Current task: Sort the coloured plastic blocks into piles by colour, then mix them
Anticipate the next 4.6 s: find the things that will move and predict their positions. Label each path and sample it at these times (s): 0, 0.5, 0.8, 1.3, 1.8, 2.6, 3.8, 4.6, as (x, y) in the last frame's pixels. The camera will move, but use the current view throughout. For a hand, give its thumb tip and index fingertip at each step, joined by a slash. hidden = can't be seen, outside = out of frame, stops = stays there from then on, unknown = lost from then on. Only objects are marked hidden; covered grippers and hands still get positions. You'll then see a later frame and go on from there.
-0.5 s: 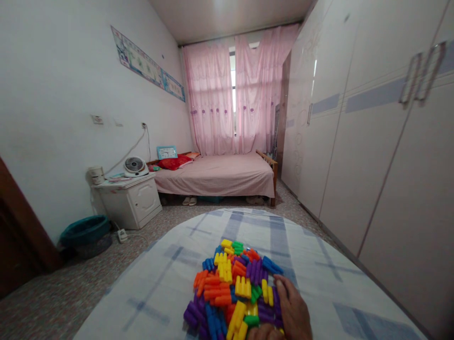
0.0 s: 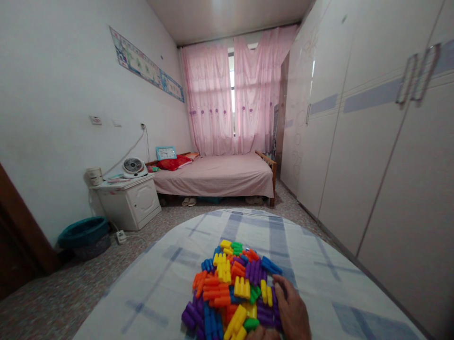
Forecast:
long yellow block: (223, 268) (223, 268) (223, 268) (223, 268) (223, 268) (223, 268) (221, 270) outside
green block: hidden hidden outside outside (231, 279) (255, 313) stops

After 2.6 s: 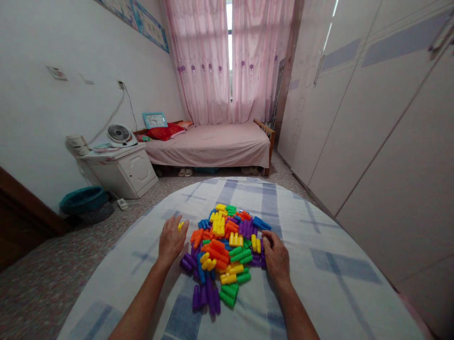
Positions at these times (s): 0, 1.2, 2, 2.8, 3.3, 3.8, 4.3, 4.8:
pile of coloured plastic blocks: (226, 253) (226, 253) (226, 253) (226, 253) (226, 253) (228, 263) (234, 269) (231, 271)
long yellow block: (218, 224) (216, 228) (257, 286) (257, 286) (257, 286) (257, 286) (258, 292) (260, 302)
left hand: (186, 225)/(185, 220) (219, 226)/(218, 211) (225, 209)/(223, 203) (240, 220)/(240, 218) (242, 256)/(247, 242) (195, 247)/(195, 237) (206, 239)/(211, 234) (207, 248)/(209, 232)

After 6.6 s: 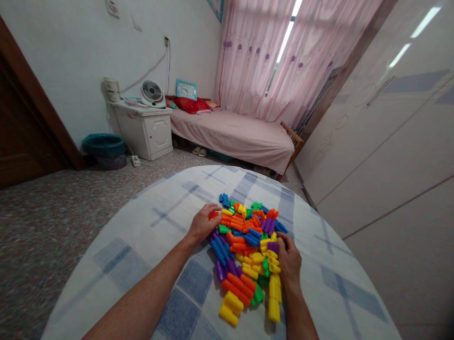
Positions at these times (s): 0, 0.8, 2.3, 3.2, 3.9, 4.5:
orange block with one long prong: (214, 215) (208, 209) (193, 204) (185, 210) stops
left hand: (220, 216)/(222, 210) (211, 209)/(214, 203) (192, 205)/(196, 195) (224, 219)/(228, 213) (210, 200)/(218, 205) (220, 208)/(227, 213)

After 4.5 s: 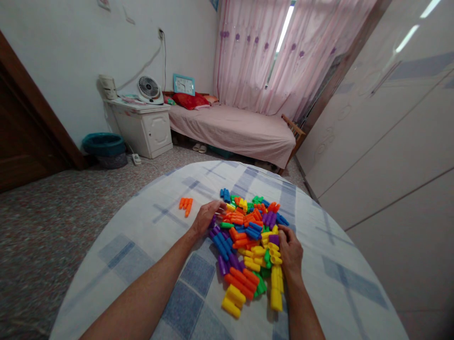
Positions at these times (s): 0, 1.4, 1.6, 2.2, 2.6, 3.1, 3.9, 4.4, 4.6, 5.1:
small orange block: (224, 215) (203, 198) (197, 199) (200, 204) stops
orange block: hidden (228, 217) (228, 217) (223, 215) (222, 214) (197, 200) (187, 199) stops
orange block: hidden hidden hidden hidden hidden (234, 220) (233, 221) (233, 221) (231, 224) (213, 200)
left hand: (221, 203)/(228, 207) (204, 201)/(209, 195) (198, 200)/(203, 194) (227, 216)/(227, 213) (227, 217)/(229, 210) (201, 198)/(202, 189) (232, 223)/(233, 222) (233, 227)/(236, 220) (234, 228)/(236, 222) (213, 204)/(216, 198)

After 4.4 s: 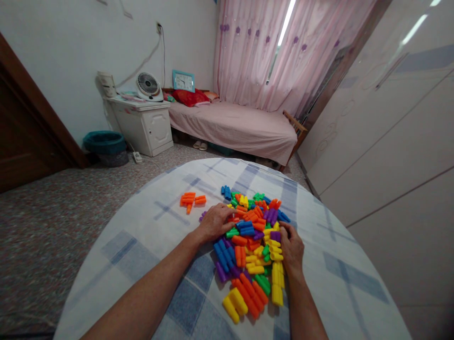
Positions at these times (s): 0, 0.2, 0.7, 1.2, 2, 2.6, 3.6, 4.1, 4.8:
orange block: (234, 218) (233, 220) (214, 197) (210, 196) (203, 194) stops
orange block: hidden hidden hidden (242, 213) (242, 213) (243, 215) (200, 210) stops
left hand: (234, 224)/(238, 217) (235, 224)/(237, 219) (214, 201)/(217, 195) (212, 199)/(217, 192) (241, 218)/(244, 212) (244, 218)/(247, 211) (228, 201)/(231, 197) (251, 223)/(250, 214) (248, 225)/(247, 219)

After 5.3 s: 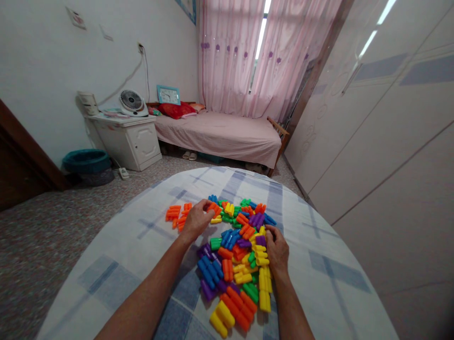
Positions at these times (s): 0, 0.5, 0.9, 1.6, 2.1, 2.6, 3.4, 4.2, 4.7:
orange block: (214, 210) (199, 213) (199, 215) (199, 215) (199, 215) (199, 215) (199, 215) (199, 215) hidden
orange block: (247, 231) (247, 231) (247, 231) (246, 226) (216, 204) (196, 204) (195, 207) hidden hidden
orange block: (243, 219) (243, 219) (243, 219) (243, 219) (243, 219) (243, 219) (244, 221) (197, 203) (201, 207)
left hand: (213, 211)/(215, 207) (196, 205)/(196, 198) (246, 238)/(246, 219) (242, 232)/(244, 228) (213, 210)/(213, 211) (196, 205)/(193, 204) (246, 238)/(250, 228) (200, 204)/(196, 208) (207, 208)/(205, 206)

